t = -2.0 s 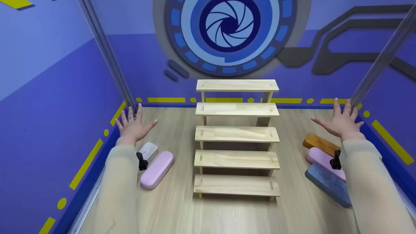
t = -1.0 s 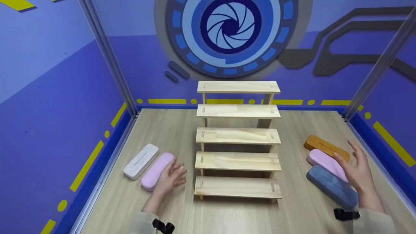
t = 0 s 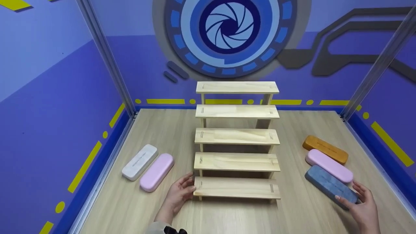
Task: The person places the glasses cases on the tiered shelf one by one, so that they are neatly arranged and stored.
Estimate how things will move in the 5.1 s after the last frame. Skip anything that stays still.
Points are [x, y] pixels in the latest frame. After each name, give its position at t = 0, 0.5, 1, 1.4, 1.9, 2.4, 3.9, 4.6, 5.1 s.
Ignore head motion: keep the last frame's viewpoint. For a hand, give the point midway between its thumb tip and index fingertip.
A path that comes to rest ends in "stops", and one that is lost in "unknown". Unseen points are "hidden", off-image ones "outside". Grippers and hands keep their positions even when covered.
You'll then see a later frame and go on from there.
blue glasses case: [331, 187] [331, 186] [331, 186] [333, 186] [338, 182] [338, 167] [299, 94] [262, 79] [248, 78]
right hand: [347, 189] [346, 197] [348, 199] [349, 195] [355, 190] [357, 175] [319, 100] [281, 82] [266, 78]

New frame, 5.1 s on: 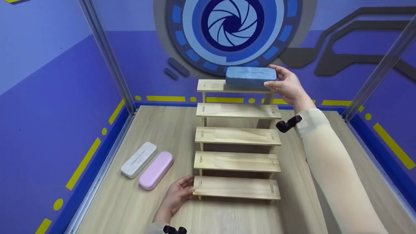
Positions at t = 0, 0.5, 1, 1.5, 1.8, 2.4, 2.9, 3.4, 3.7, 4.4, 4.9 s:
blue glasses case: [251, 77] [242, 81] stops
right hand: [268, 77] [259, 80] [260, 80] [259, 82] [259, 82] [265, 82] [280, 83] [299, 97] [315, 108] [343, 136] [356, 154]

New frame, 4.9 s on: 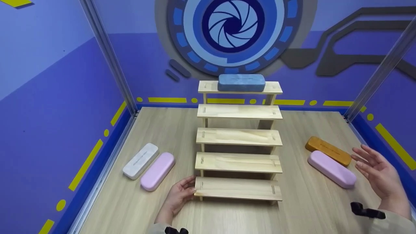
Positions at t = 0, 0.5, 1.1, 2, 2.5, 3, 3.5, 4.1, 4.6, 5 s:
pink glasses case: [332, 169] [332, 169] [332, 169] [331, 168] [332, 168] [333, 167] [335, 167] [338, 163] [340, 154] [341, 148]
right hand: [358, 154] [360, 166] [356, 173] [348, 179] [349, 178] [348, 175] [349, 174] [353, 169] [354, 164] [356, 157]

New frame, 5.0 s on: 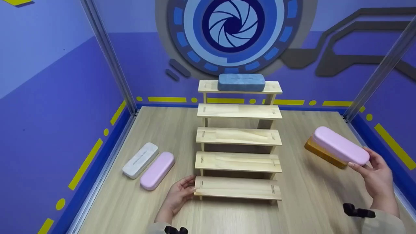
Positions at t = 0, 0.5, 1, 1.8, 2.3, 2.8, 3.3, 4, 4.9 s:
pink glasses case: [341, 146] [337, 136] [329, 124] [301, 112] [276, 109] [256, 106] [245, 107] stops
right hand: [355, 156] [355, 147] [345, 134] [319, 120] [294, 116] [273, 110] [261, 109] stops

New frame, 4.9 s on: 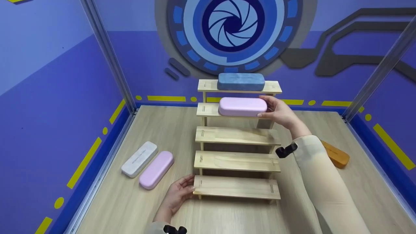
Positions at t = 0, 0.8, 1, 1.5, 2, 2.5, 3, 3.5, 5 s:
right hand: [260, 108] [264, 109] [268, 111] [282, 112] [300, 116] [319, 124] [332, 132] [340, 139] unknown

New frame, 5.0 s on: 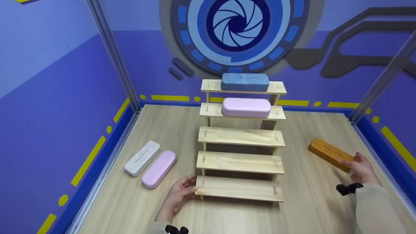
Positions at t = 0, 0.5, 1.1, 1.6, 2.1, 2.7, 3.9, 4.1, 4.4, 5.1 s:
orange-brown glasses case: hidden [330, 153] [332, 155] [335, 156] [336, 156] [337, 146] [324, 140] hidden hidden [294, 131]

